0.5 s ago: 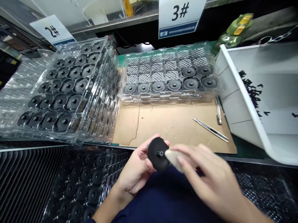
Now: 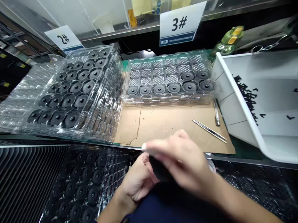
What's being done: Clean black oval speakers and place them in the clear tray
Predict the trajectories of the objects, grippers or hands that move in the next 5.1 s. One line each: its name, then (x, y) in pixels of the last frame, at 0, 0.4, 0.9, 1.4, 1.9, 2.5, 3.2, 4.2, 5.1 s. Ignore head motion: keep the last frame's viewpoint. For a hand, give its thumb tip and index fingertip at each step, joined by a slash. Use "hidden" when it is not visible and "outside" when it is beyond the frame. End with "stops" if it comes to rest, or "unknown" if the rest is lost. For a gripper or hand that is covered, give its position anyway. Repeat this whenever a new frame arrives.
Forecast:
black oval speaker: (160, 167) (150, 150) (146, 153) (154, 156) (163, 161) (168, 164) (165, 163) (160, 165) (159, 156)
cream wedge-shaped sponge: (145, 147) (171, 128) (140, 143) (165, 153) (160, 141) (184, 150) (153, 143) (150, 142) (173, 129)
left hand: (163, 163)/(168, 150) (142, 149)/(153, 139) (138, 147)/(146, 136) (148, 164)/(154, 137) (165, 166)/(168, 149) (167, 163)/(171, 146) (157, 156)/(166, 141) (162, 179)/(162, 138) (150, 156)/(162, 139)
right hand: (163, 153)/(150, 147) (169, 129)/(165, 128) (152, 142)/(143, 135) (169, 158)/(158, 150) (172, 147)/(161, 146) (194, 155)/(184, 142) (183, 149)/(170, 141) (170, 166)/(155, 153) (173, 130)/(168, 126)

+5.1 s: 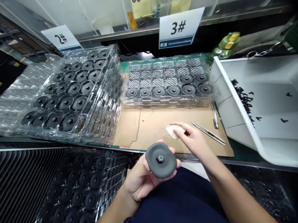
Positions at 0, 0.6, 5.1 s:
black oval speaker: (161, 160) (156, 151) hidden
cream wedge-shaped sponge: (173, 131) (145, 152) hidden
left hand: (152, 161)/(163, 142) (148, 157)/(151, 136) unknown
right hand: (173, 132)/(168, 128) (164, 162)/(152, 153) unknown

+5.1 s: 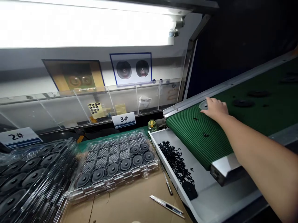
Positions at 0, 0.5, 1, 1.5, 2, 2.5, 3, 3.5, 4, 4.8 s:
black oval speaker: (205, 106) (123, 64) outside outside outside outside outside outside outside outside
right hand: (198, 104)/(204, 97) (118, 98)/(109, 33) unknown

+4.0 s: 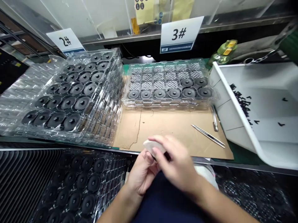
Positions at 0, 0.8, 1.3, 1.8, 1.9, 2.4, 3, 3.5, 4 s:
cream wedge-shaped sponge: (153, 147) (165, 186) (152, 176) (148, 154) (132, 160) (172, 169) (144, 164) (163, 150) (159, 141)
black oval speaker: (158, 156) (159, 164) (155, 169) (151, 175) (150, 176) (147, 159) (153, 161) (155, 157) (162, 161)
left hand: (150, 151)/(155, 140) (160, 178)/(160, 143) unknown
right hand: (165, 148)/(157, 138) (169, 175)/(156, 166) (170, 184)/(155, 178) (157, 164)/(143, 157) (156, 155)/(144, 147) (172, 158)/(169, 156) (163, 161)/(149, 161) (163, 151)/(151, 146) (178, 156)/(167, 145)

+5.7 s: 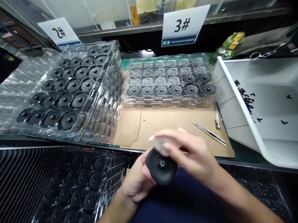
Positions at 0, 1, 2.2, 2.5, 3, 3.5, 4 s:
cream wedge-shaped sponge: (159, 144) (152, 143) (172, 129) stops
black oval speaker: hidden (162, 147) (163, 167) (173, 161) (174, 171) (174, 172) (174, 167)
right hand: (163, 155)/(150, 147) (173, 161)/(158, 149) (178, 139)/(176, 130) (189, 152)/(186, 142) (184, 175)/(174, 156) (186, 177)/(174, 162) (184, 172)/(172, 159)

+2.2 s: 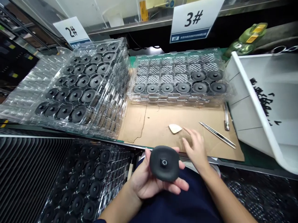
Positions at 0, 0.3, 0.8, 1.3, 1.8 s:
black oval speaker: (164, 164) (174, 159) (175, 169) (176, 170) (176, 165)
left hand: (147, 148)/(177, 149) (184, 181)/(153, 131) (187, 190)/(159, 131) (188, 193)/(170, 134) (186, 187)/(171, 134)
right hand: (182, 138)/(181, 129) (192, 152)/(190, 142) (185, 173)/(176, 154) (187, 175)/(175, 160) (185, 170)/(174, 157)

